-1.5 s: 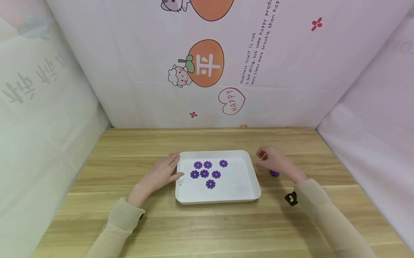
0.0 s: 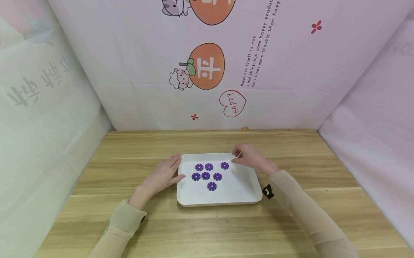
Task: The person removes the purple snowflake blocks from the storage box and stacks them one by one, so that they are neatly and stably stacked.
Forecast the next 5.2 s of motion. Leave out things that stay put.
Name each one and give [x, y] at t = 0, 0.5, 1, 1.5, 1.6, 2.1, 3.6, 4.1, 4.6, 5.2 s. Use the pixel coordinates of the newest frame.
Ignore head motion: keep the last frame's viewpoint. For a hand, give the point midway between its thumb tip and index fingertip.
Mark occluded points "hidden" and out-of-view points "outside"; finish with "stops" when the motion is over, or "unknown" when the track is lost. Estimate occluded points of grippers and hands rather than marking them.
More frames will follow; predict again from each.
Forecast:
purple snowflake block: [224, 166] [224, 166] [224, 166] [224, 165] [224, 165] [224, 166] [226, 165] [233, 163] [240, 163] [252, 160]
right hand: [237, 159] [231, 160] [228, 163] [229, 166] [229, 166] [228, 167] [230, 166] [237, 164] [245, 164] [257, 162]

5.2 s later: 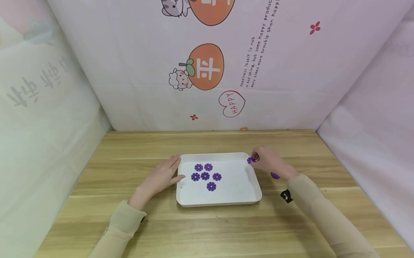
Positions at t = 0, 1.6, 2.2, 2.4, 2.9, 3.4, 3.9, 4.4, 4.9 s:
purple snowflake block: [251, 160] [274, 171] [274, 173] stops
right hand: [256, 162] [278, 173] [280, 176] [280, 175] [278, 173] [270, 168] [259, 164] [247, 163] [236, 165]

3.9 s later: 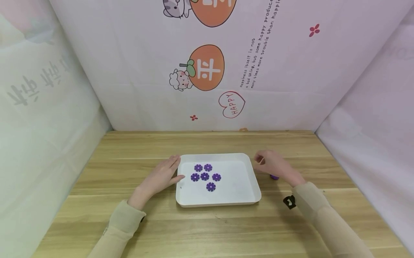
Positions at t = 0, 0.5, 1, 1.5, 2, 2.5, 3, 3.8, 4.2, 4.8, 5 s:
right hand: [259, 164] [247, 163] [236, 165] [229, 167] [224, 172] [221, 176] stops

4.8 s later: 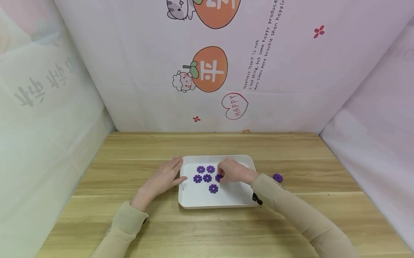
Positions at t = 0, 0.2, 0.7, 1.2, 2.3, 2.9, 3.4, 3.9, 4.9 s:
purple snowflake block: [219, 178] [221, 176] [230, 172] [240, 168] [266, 169] [274, 174] [277, 176] stops
right hand: [224, 179] [226, 178] [235, 174] [245, 170] [271, 171] [280, 177] stops

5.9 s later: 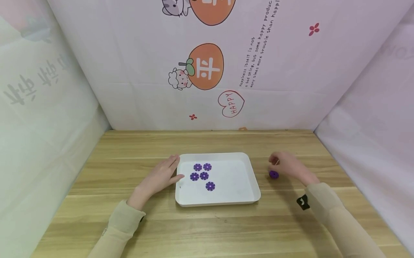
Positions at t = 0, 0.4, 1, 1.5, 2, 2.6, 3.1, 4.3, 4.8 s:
right hand: [273, 165] [259, 161] [237, 161] [228, 162] [220, 166] [215, 168] stops

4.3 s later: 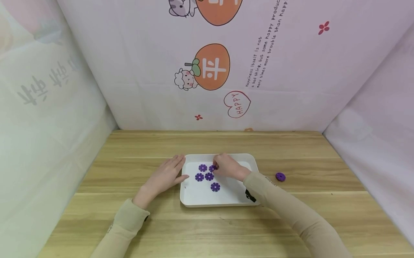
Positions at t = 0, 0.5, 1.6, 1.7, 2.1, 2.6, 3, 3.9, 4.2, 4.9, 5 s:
purple snowflake block: [213, 168] [213, 168] [223, 165] [226, 165] [234, 161] [249, 160] [261, 162] [277, 171] [279, 173] stops
right hand: [218, 170] [218, 170] [229, 167] [231, 166] [240, 163] [254, 163] [266, 165] [283, 174] [284, 176] [287, 178] [286, 178]

